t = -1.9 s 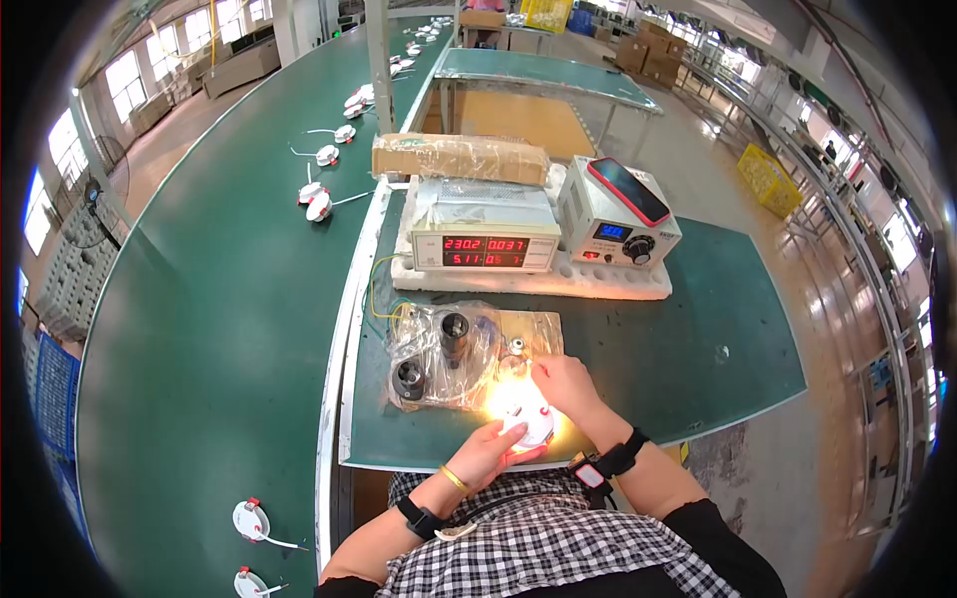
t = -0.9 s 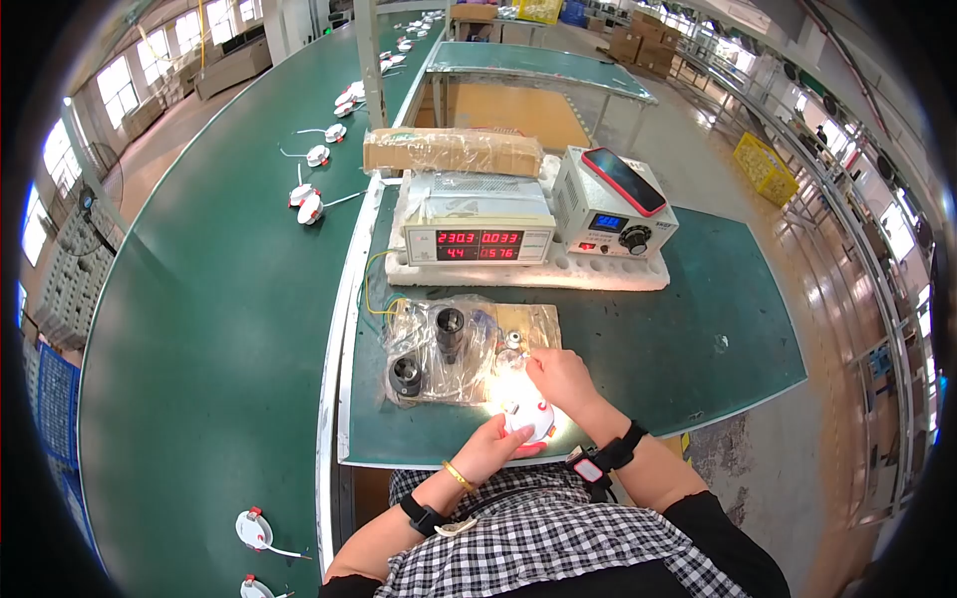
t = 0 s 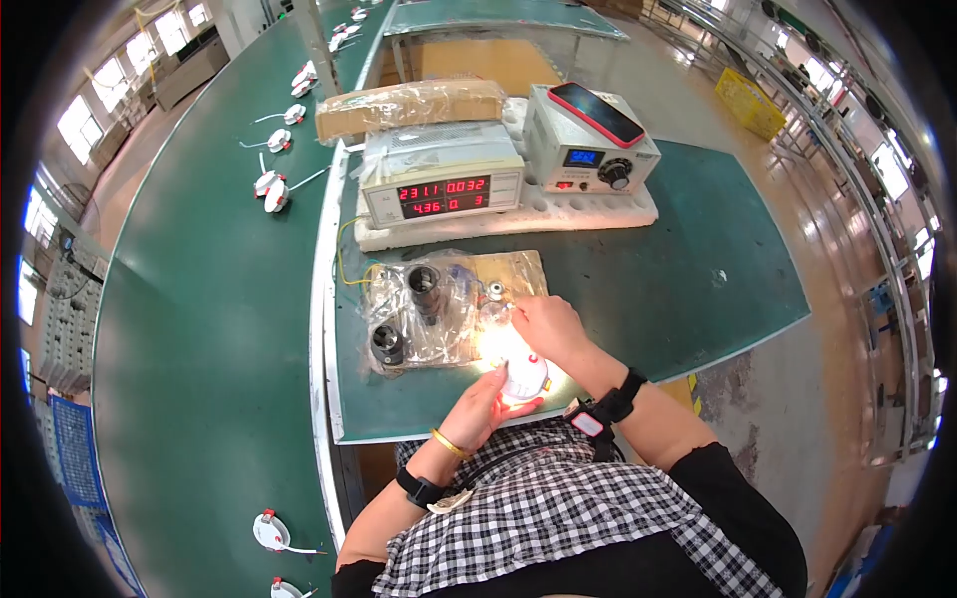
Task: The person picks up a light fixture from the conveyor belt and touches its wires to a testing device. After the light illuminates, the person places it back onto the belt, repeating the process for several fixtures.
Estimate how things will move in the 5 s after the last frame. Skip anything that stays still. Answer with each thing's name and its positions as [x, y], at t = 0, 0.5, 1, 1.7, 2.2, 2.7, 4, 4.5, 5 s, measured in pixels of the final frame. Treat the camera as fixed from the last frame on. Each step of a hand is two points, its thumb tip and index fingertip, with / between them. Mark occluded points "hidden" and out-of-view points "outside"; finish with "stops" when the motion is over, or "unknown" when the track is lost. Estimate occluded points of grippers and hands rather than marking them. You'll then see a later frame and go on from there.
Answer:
white round downlight with red clips: [523, 377] [290, 432] [249, 488] stops
white round downlight with red clips: [275, 196] [275, 196] [268, 196] [455, 353] [552, 410] [539, 418] [532, 378] [526, 364] [525, 367]
left hand: [500, 368]/[528, 368] [279, 435]/[277, 428] [289, 222]/[277, 211] [393, 358]/[423, 348] [502, 343]/[515, 296] [494, 342]/[509, 296] [531, 383]/[534, 373] [512, 366]/[537, 373] [524, 374]/[538, 374]
right hand: [516, 312]/[524, 319] [526, 323]/[524, 324] [563, 295]/[556, 295] [483, 298]/[458, 278] [533, 346]/[520, 346] [526, 353]/[515, 347] [524, 320]/[532, 328] [518, 316]/[527, 323] [518, 315]/[527, 324]

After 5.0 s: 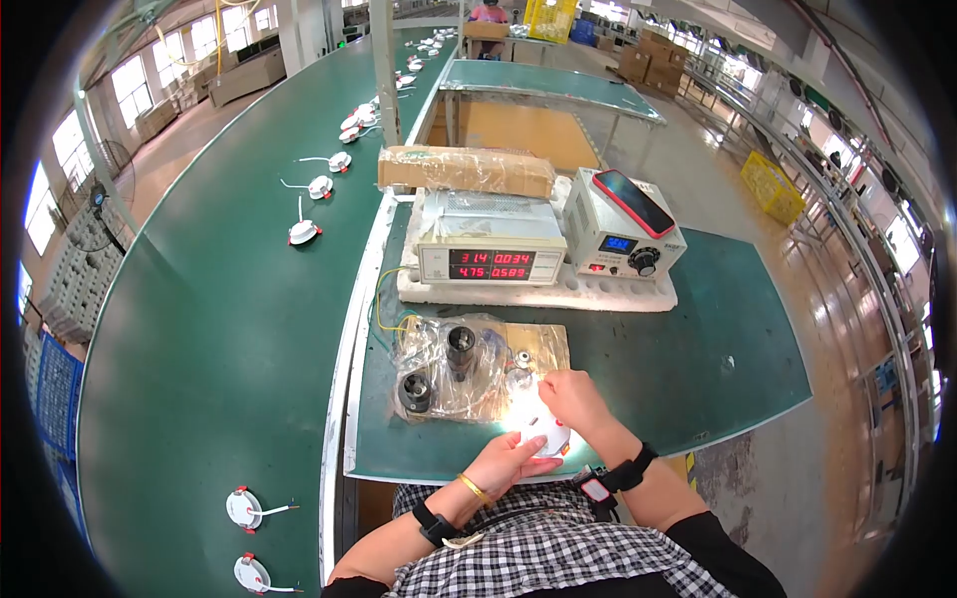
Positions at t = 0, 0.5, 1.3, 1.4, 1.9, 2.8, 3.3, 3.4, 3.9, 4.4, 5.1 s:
white round downlight with red clips: [544, 431] [545, 430] [555, 427] [556, 427] [387, 431] [311, 475] [270, 497] stops
white round downlight with red clips: [302, 232] [302, 232] [302, 232] [302, 232] [302, 232] [313, 245] [507, 419] [534, 441] [586, 464] [559, 435] [555, 432]
left hand: [542, 437]/[553, 439] [544, 443]/[555, 441] [551, 450]/[558, 441] [549, 446]/[556, 440] [383, 444]/[382, 425] [323, 271]/[313, 248] [514, 464]/[522, 422] [538, 477]/[544, 438] [536, 403]/[558, 367] [531, 447]/[529, 419] [557, 441]/[560, 432]
right hand: [542, 383]/[548, 392] [542, 384]/[548, 393] [543, 384]/[548, 391] [543, 383]/[548, 392] [543, 389]/[540, 393] [591, 358]/[586, 360] [501, 375]/[490, 367] [515, 395]/[509, 387] [565, 419]/[561, 416] [575, 387]/[563, 384] [552, 388]/[558, 395]

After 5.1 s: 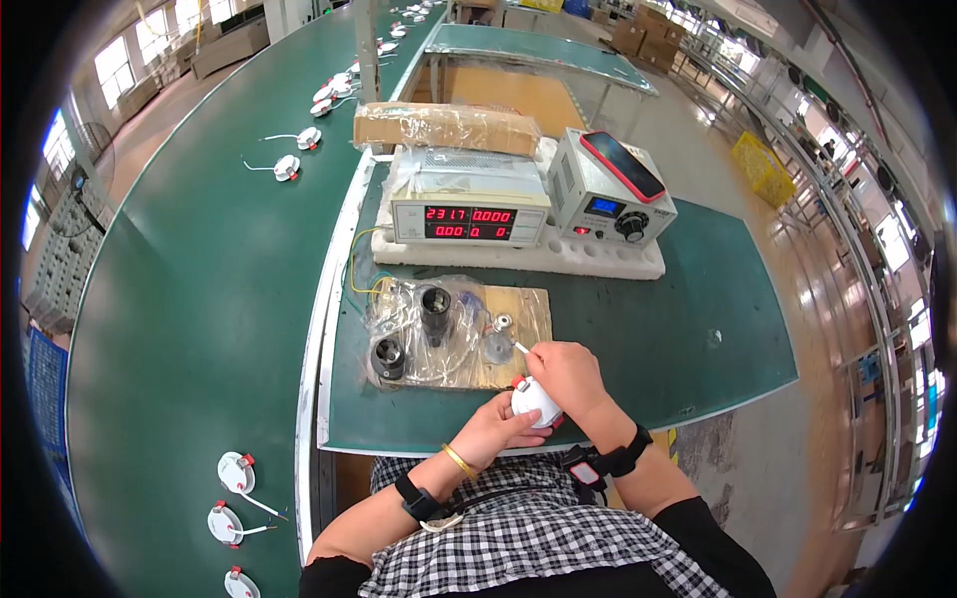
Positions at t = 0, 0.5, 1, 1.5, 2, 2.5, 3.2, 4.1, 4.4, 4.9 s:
white round downlight with red clips: [535, 402] [533, 392] [532, 395] [533, 394] [534, 393] [535, 397] [234, 431] stops
white round downlight with red clips: [286, 167] [286, 167] [286, 167] [286, 167] [286, 167] [286, 167] [286, 167] [287, 197] [348, 227] [566, 470]
left hand: [537, 412]/[540, 402] [519, 390]/[542, 398] [528, 402]/[539, 404] [532, 407]/[541, 404] [531, 405]/[542, 403] [517, 387]/[544, 399] [232, 295]/[228, 287] [286, 211]/[275, 202] [340, 299]/[328, 256] [519, 475]/[544, 435]
right hand: [532, 355]/[538, 362] [525, 350]/[534, 358] [526, 351]/[534, 359] [524, 351]/[534, 358] [528, 351]/[534, 358] [532, 353]/[536, 358] [555, 349]/[553, 349] [570, 343]/[570, 345] [558, 314]/[548, 305] [553, 391]/[532, 375]

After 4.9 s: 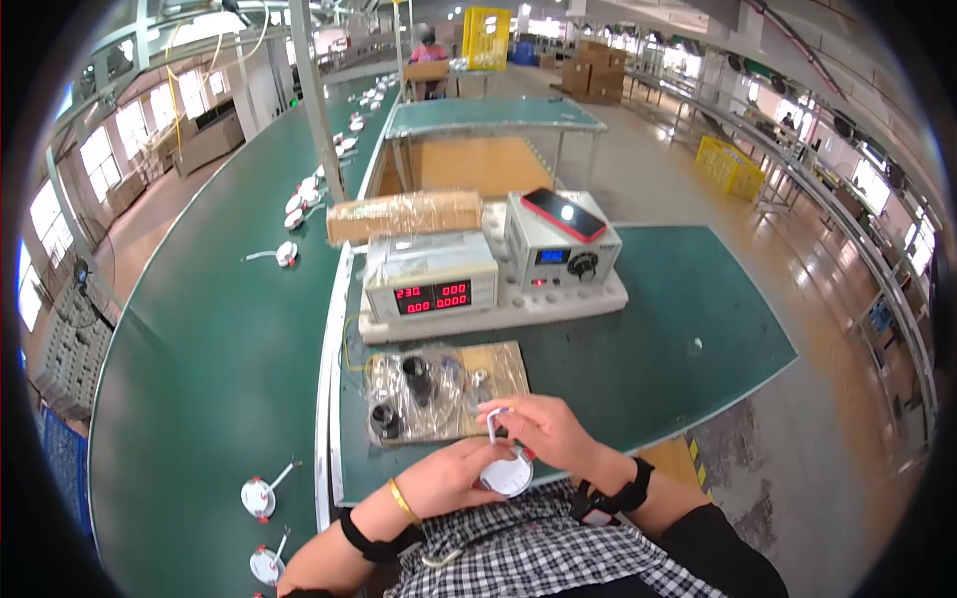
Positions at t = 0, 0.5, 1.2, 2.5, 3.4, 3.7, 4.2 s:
white round downlight with red clips: [505, 471] [528, 462] [500, 439] stops
left hand: [499, 497]/[511, 458] [481, 452]/[479, 442] [455, 392]/[463, 382] [498, 444]/[513, 436] [503, 444]/[512, 439] stops
right hand: [503, 418]/[487, 408] [495, 425]/[492, 424] [513, 387]/[501, 387] [500, 393]/[509, 397] stops

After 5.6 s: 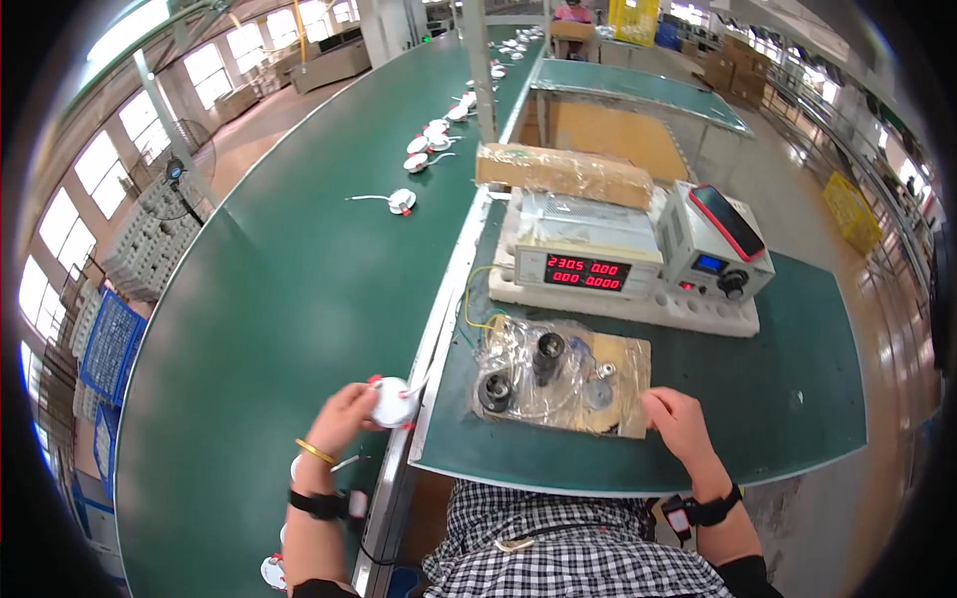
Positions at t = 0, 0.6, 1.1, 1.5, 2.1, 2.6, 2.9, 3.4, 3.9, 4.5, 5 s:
white round downlight with red clips: [392, 402] [328, 414] stops
white round downlight with red clips: [401, 200] [401, 200] [424, 225] [577, 359] [644, 485] [629, 477] [639, 454] [627, 441] [615, 456] [607, 447] [606, 445]
left hand: [374, 392]/[382, 397] [415, 221]/[392, 196] [425, 233]/[419, 218] [543, 394]/[555, 362] [623, 422]/[648, 388] [613, 413]/[639, 381] [604, 426]/[615, 390] [614, 455]/[610, 436] [613, 462]/[615, 446] [605, 451]/[613, 439] [608, 449]/[616, 444]
right hand: [648, 400]/[645, 403] [673, 397]/[666, 392] [670, 399]/[666, 401] [654, 363]/[637, 357] [632, 428]/[622, 426] [634, 420]/[623, 413] [661, 401]/[648, 393] [665, 395]/[658, 384] [630, 399]/[632, 407] [623, 391]/[627, 394] [623, 391]/[625, 398]

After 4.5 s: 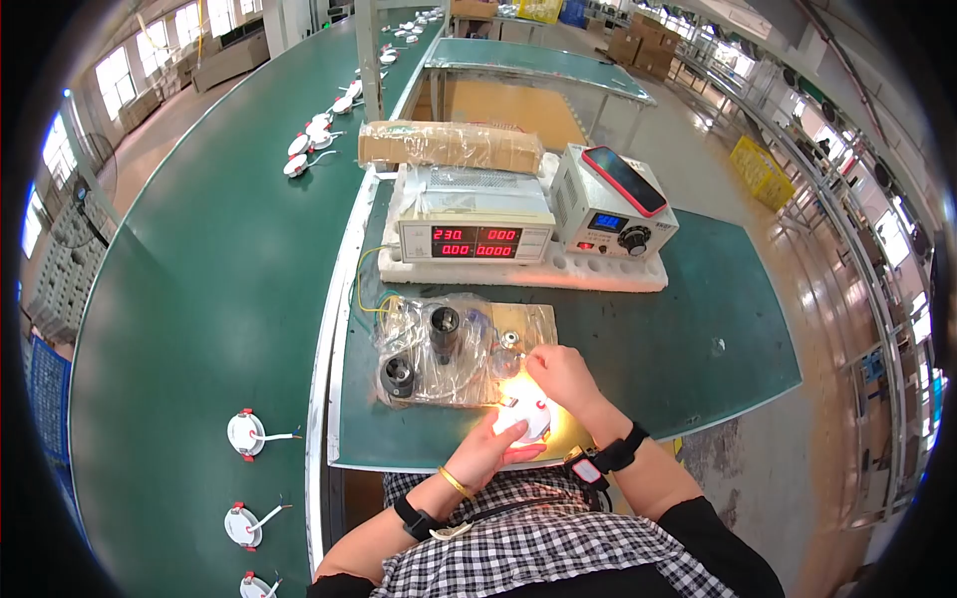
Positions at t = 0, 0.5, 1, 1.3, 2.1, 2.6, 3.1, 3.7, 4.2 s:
white round downlight with red clips: [523, 419] [522, 416] [524, 416] [524, 417] [524, 420] [490, 425] [358, 434] [235, 427] [235, 427]
white round downlight with red clips: [295, 166] [295, 166] [295, 166] [295, 166] [295, 166] [295, 166] [295, 166] [287, 182] [382, 319]
left hand: [522, 423]/[528, 409] [524, 420]/[534, 414] [528, 426]/[535, 416] [528, 425]/[538, 417] [506, 407]/[535, 413] [490, 437]/[498, 422] [271, 281]/[263, 272] [298, 198]/[292, 190] [323, 312]/[347, 312]
right hand: [530, 359]/[536, 362] [530, 359]/[534, 366] [529, 359]/[534, 366] [530, 359]/[534, 366] [531, 359]/[534, 367] [524, 364]/[524, 369] [575, 362]/[570, 367] [576, 352]/[573, 359] [535, 319]/[521, 307]

